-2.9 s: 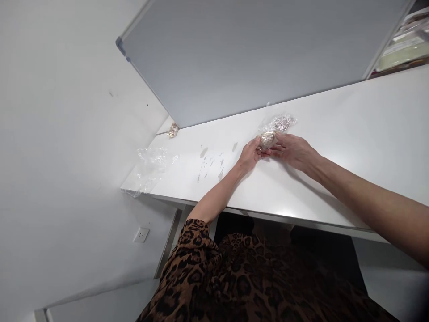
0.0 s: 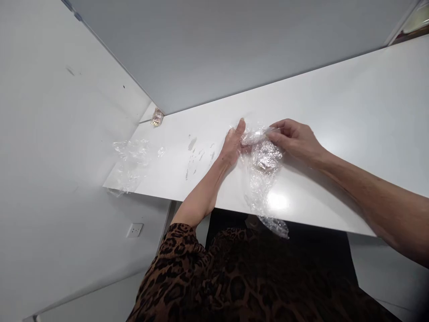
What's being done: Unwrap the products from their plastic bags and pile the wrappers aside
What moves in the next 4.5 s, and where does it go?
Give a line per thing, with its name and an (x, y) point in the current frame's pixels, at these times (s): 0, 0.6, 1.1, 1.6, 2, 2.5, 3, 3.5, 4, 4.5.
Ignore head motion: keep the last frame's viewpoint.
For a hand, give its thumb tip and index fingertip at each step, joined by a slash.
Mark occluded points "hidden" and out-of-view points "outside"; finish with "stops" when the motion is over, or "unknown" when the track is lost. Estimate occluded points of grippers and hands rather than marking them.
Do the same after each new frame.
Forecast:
pink round packaged item: hidden hidden (267, 133) (263, 128) (259, 127) (266, 126) (263, 131) stops
gold round packaged item: (267, 157) (268, 152) (278, 142) (275, 138) (278, 141) (280, 144) (283, 148) (273, 145) (278, 161) (278, 161)
clear plastic wrapper: (261, 165) (265, 156) (279, 146) (276, 146) (256, 150) (253, 140) (258, 140) (246, 138) (240, 134) (241, 95)
left hand: (247, 118)/(244, 121) (250, 128)/(259, 129) (237, 130)/(248, 126) (248, 127)/(254, 130) (238, 122)/(249, 124) (235, 119)/(248, 126) (247, 127)/(244, 130) (240, 137)/(234, 134) (229, 122)/(233, 113) (244, 72)/(257, 66)
right hand: (263, 135)/(268, 132) (277, 121)/(285, 120) (280, 133)/(283, 127) (280, 135)/(276, 129) (262, 141)/(267, 123) (262, 143)/(270, 120) (300, 126)/(302, 111) (269, 141)/(274, 133) (304, 120)/(304, 114) (306, 114)/(307, 114)

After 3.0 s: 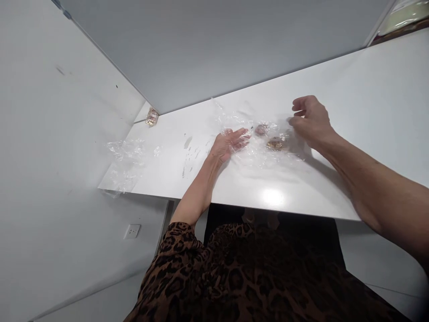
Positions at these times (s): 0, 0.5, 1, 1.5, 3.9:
gold round packaged item: (276, 143) (265, 141) (270, 155) stops
clear plastic wrapper: (251, 136) (240, 135) (235, 131) (234, 93) (127, 166)
left hand: (241, 124)/(238, 127) (234, 133)/(228, 131) (224, 119)/(227, 111) (236, 70)/(248, 64) (140, 168)/(127, 163)
right hand: (290, 122)/(291, 108) (261, 137)/(266, 130) (294, 116)/(294, 111) (296, 110)/(296, 110) (267, 134)/(270, 130)

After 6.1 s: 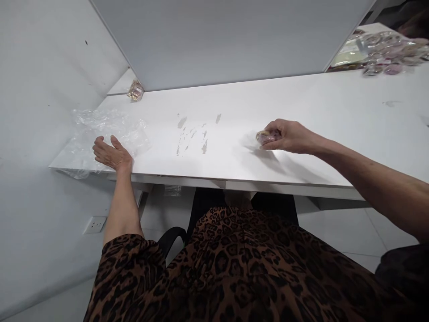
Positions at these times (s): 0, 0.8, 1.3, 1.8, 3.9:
pink round packaged item: (270, 135) (350, 106) (409, 63) hidden hidden
gold round packaged item: (264, 139) (341, 105) (402, 65) hidden hidden
gold rectangular packet: (136, 90) (136, 90) (136, 90) (136, 90) (146, 100)
left hand: (111, 138)/(102, 139) (176, 123)/(167, 114) (240, 122)/(238, 110) (239, 124)/(240, 112) (150, 107)/(147, 106)
right hand: (261, 148)/(265, 139) (329, 115)/(338, 117) (383, 74)/(395, 77) (353, 62)/(356, 57) (250, 161)/(241, 157)

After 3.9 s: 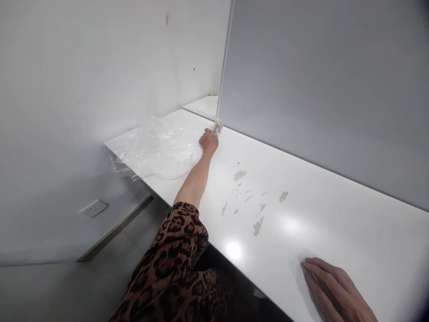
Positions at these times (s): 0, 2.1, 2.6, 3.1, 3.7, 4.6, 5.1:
gold rectangular packet: (217, 129) (298, 195) (310, 219) (338, 248) (319, 201) (332, 235) (334, 223)
large clear plastic wrapper: (217, 127) (313, 204) (340, 237) (371, 276) (349, 265) (376, 296) (386, 267)
left hand: (215, 135)/(212, 133) (298, 179)/(294, 174) (325, 196)/(311, 189) (371, 252)/(342, 213) (332, 199)/(312, 179) (360, 220)/(338, 210) (349, 216)/(333, 207)
right hand: (315, 284)/(301, 265) outside (395, 234)/outside (420, 226)/(421, 238) (341, 247)/(338, 232) (401, 247)/(388, 245) outside/(426, 246)

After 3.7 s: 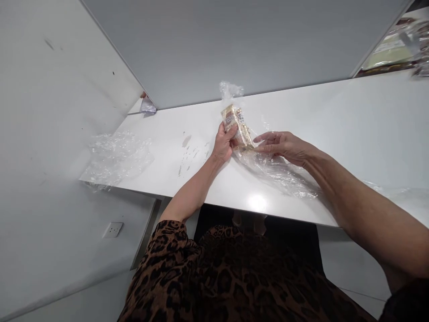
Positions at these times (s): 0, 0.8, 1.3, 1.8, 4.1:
gold rectangular packet: (237, 128) (250, 146) (251, 137) hidden (236, 144)
large clear plastic wrapper: (268, 159) (277, 167) (283, 146) (296, 133) (327, 133)
left hand: (238, 121)/(229, 114) (251, 125)/(254, 126) (251, 126)/(251, 126) unknown
right hand: (253, 150)/(255, 142) (263, 128)/(269, 131) (288, 108)/(291, 116) (311, 98)/(313, 103) (421, 70)/(419, 63)

